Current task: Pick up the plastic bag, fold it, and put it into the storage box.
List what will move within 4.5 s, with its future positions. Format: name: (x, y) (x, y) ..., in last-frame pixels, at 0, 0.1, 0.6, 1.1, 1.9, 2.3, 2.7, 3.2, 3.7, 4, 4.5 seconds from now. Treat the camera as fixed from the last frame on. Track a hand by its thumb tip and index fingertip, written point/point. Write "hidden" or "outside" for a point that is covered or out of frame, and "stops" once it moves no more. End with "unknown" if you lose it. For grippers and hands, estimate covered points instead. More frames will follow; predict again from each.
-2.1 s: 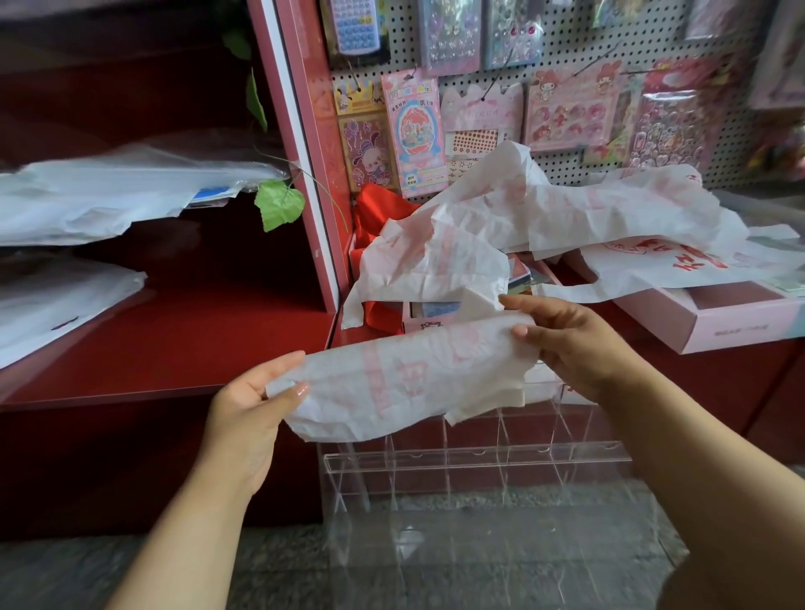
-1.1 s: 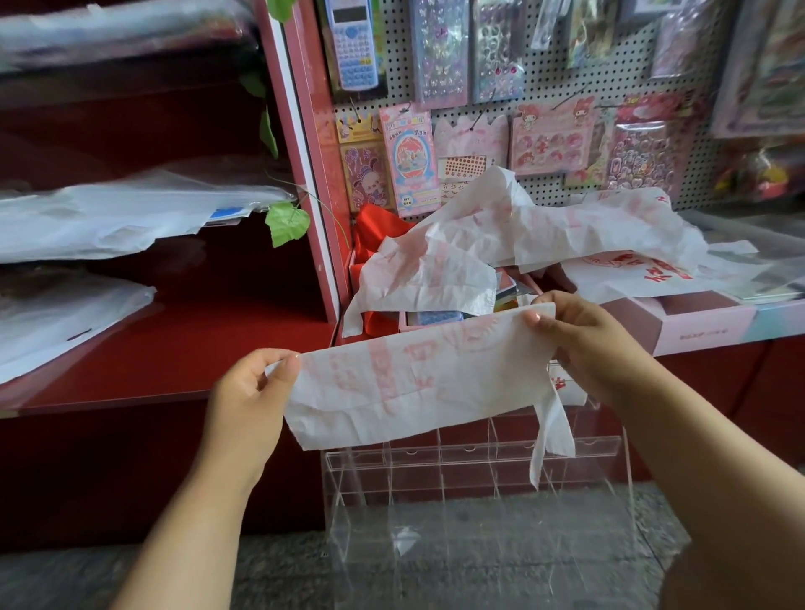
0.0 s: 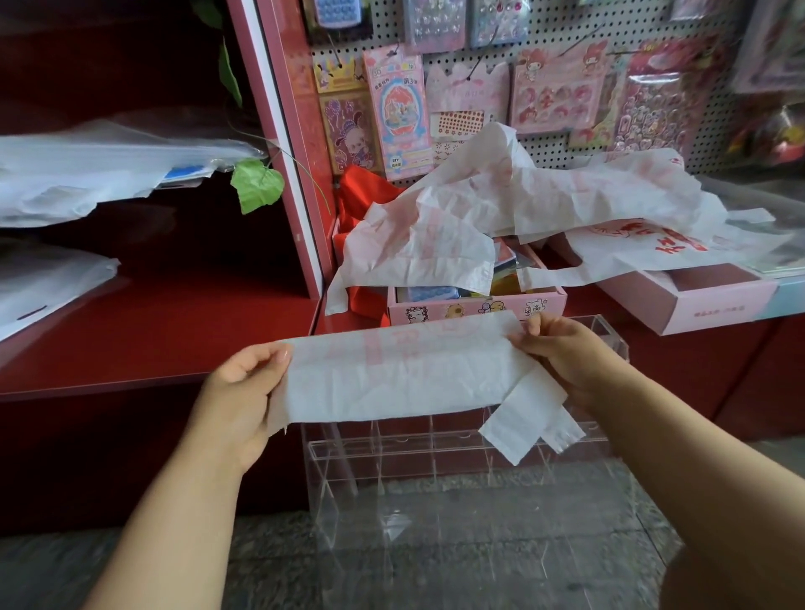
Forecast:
white plastic bag with red print: (405, 370) (401, 368) (401, 364) (395, 368) (397, 380) (421, 372) (452, 355) (437, 330) (446, 389) (456, 412) (487, 406)
left hand: (287, 355)/(294, 347) (282, 350)/(296, 345) (314, 394)/(313, 359) (299, 385)/(303, 359) (279, 332)/(290, 340) (386, 258)/(394, 271) (438, 292)/(425, 288) (421, 261)/(427, 281) (429, 344)/(441, 337) (435, 353)/(440, 362) (436, 338)/(455, 356)
right hand: (509, 341)/(527, 337) (515, 340)/(512, 337) (508, 354)/(494, 323) (499, 354)/(490, 335) (501, 386)/(509, 400) (448, 408)/(446, 395) (455, 355)/(448, 356) (448, 379)/(445, 378) (446, 343)/(446, 357) (461, 341)/(449, 349) (473, 336)/(478, 357)

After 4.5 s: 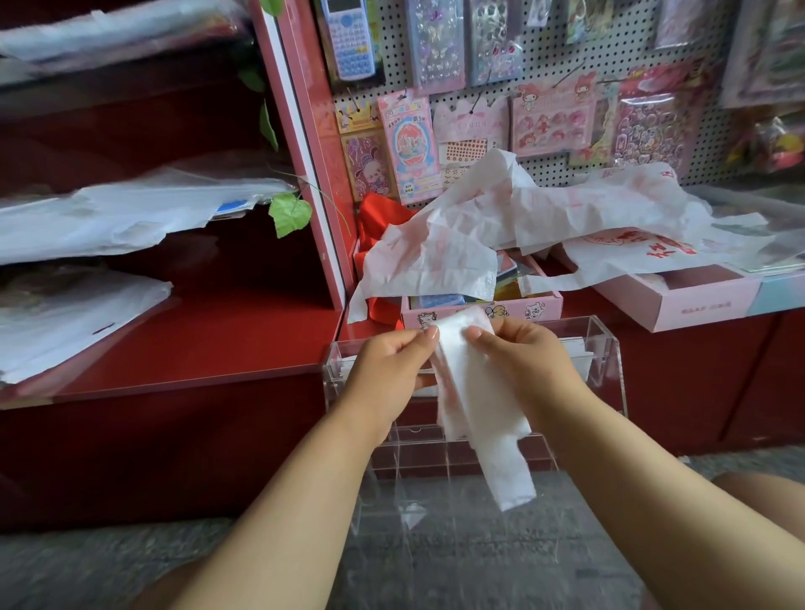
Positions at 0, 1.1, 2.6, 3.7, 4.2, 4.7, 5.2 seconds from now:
white plastic bag with red print: (478, 384) (446, 385) (421, 361) (431, 376) (440, 346) (434, 361) (442, 380)
left hand: (434, 328)/(451, 344) (431, 326)/(426, 345) (413, 364)/(422, 364) (424, 373)/(428, 371) (420, 375)/(429, 369) (428, 382)/(428, 395) (436, 398)/(429, 387)
right hand: (465, 326)/(469, 344) (446, 358)/(439, 365) (442, 369)/(428, 386) (441, 371)/(445, 382) (444, 369)/(446, 374) (446, 366)/(445, 375) (446, 369)/(467, 361)

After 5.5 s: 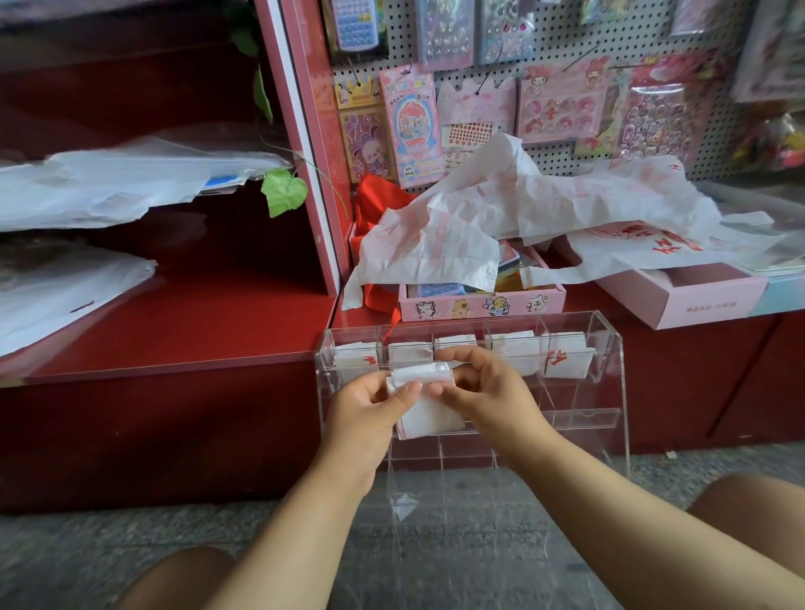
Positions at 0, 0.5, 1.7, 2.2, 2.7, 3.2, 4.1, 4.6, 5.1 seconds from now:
white plastic bag with red print: (425, 402) (485, 361) (574, 341) stops
white plastic bag with red print: (606, 197) (606, 197) (606, 197) (606, 197) (606, 197) (605, 190) (507, 254) (466, 340) (445, 360)
left hand: (424, 381)/(427, 376) (465, 337)/(465, 349) (560, 316)/(549, 338) (559, 305)/(540, 333) (523, 284)/(523, 305) (521, 294)/(520, 319) (438, 256)/(442, 256) (392, 334)/(394, 320) (372, 379)/(375, 349)
right hand: (426, 384)/(434, 360) (490, 334)/(496, 339) (579, 321)/(579, 321) (578, 308)/(604, 334) (584, 265)/(584, 284) (607, 213)/(611, 211) (604, 245)/(562, 245) (555, 325)/(556, 340) (524, 352)/(530, 334)

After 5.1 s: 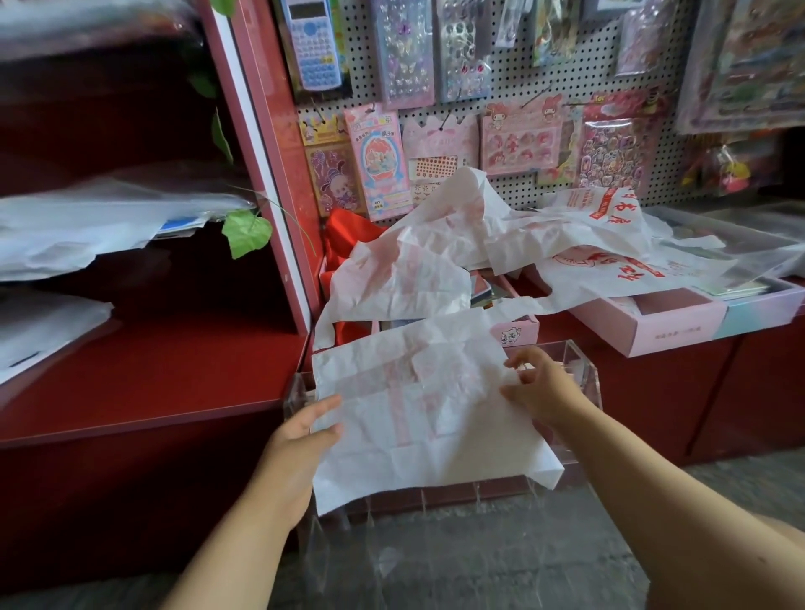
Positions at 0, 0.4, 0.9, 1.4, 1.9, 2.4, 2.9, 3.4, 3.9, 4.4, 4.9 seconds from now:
white plastic bag with red print: (421, 405) (408, 414) (386, 397) (379, 404) (391, 422) (381, 424) (377, 421) (376, 414) (382, 416) (431, 369) (428, 386)
left hand: (345, 429)/(347, 396) (316, 419)/(314, 383) (262, 394)/(266, 389) (242, 387)/(241, 393) (265, 393)/(263, 380) (286, 416)/(281, 386) (291, 427)/(291, 401) (281, 419)/(279, 417) (323, 339)/(322, 326) (403, 340)/(395, 330) (410, 374)/(415, 383)
right hand: (502, 388)/(507, 370) (491, 384)/(478, 351) (484, 348)/(479, 316) (488, 330)/(490, 339) (481, 346)/(489, 341) (452, 395)/(442, 367) (462, 404)/(451, 373) (467, 390)/(460, 391) (441, 455)/(444, 457) (439, 373)/(427, 376) (438, 364)/(431, 378)

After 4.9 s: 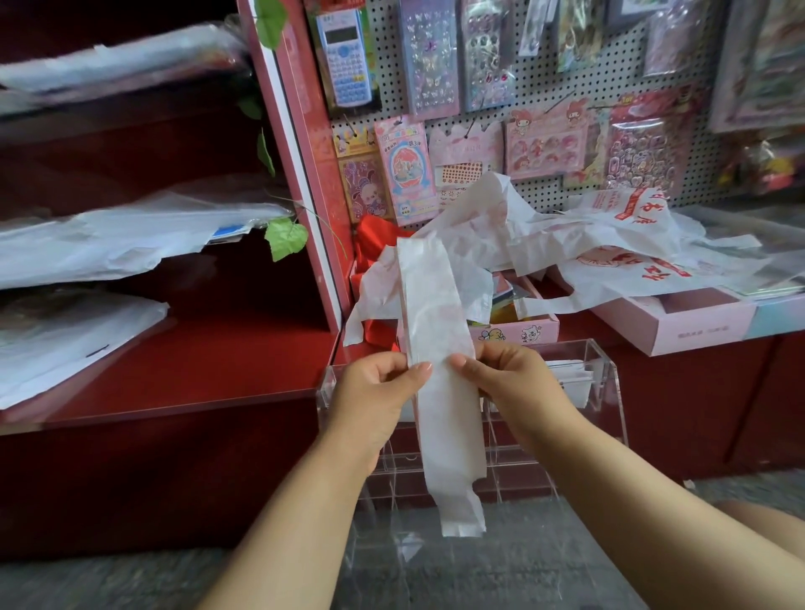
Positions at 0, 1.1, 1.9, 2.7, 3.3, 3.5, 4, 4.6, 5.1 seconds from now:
white plastic bag with red print: (443, 371) (445, 404) (441, 405) (411, 363) (421, 363) (419, 364) (412, 383) (419, 369) (424, 376)
left hand: (428, 362)/(433, 370) (429, 345)/(437, 337) (437, 340)/(437, 341) (410, 361)/(417, 373) (413, 373)/(426, 378) (413, 378)/(418, 404) (413, 386)/(404, 390) (417, 396)/(420, 390) (417, 411)/(408, 425)
right hand: (453, 353)/(446, 366) (463, 348)/(469, 370) (448, 357)/(448, 347) (462, 347)/(452, 386) (449, 357)/(424, 383) (434, 390)/(427, 384) (427, 407)/(426, 357) (436, 382)/(441, 395) (430, 375)/(424, 372)

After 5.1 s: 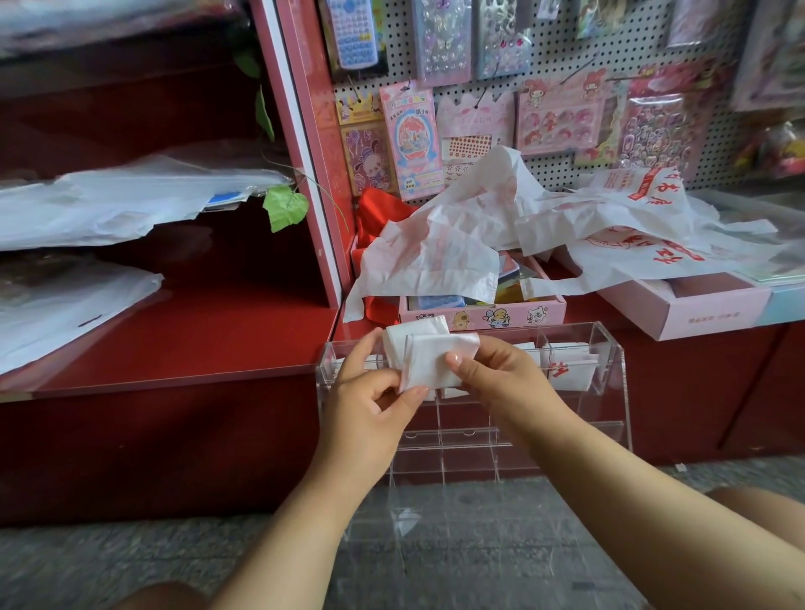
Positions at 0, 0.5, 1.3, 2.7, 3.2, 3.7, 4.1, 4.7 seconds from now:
white plastic bag with red print: (430, 353) (446, 381) (385, 402) (358, 444) (368, 447) (368, 447) hidden hidden
left hand: (421, 390)/(412, 404) (445, 408)/(426, 422) (367, 376)/(370, 375) (333, 414)/(340, 412) (330, 404)/(335, 400) (387, 330)/(393, 330) (450, 276)/(445, 291) (422, 257)/(422, 267)
right hand: (439, 353)/(431, 350) (444, 355)/(451, 365) (392, 369)/(392, 376) (366, 423)/(370, 429) (375, 417)/(372, 433) (427, 340)/(436, 363) (481, 300)/(480, 315) (496, 306)/(497, 326)

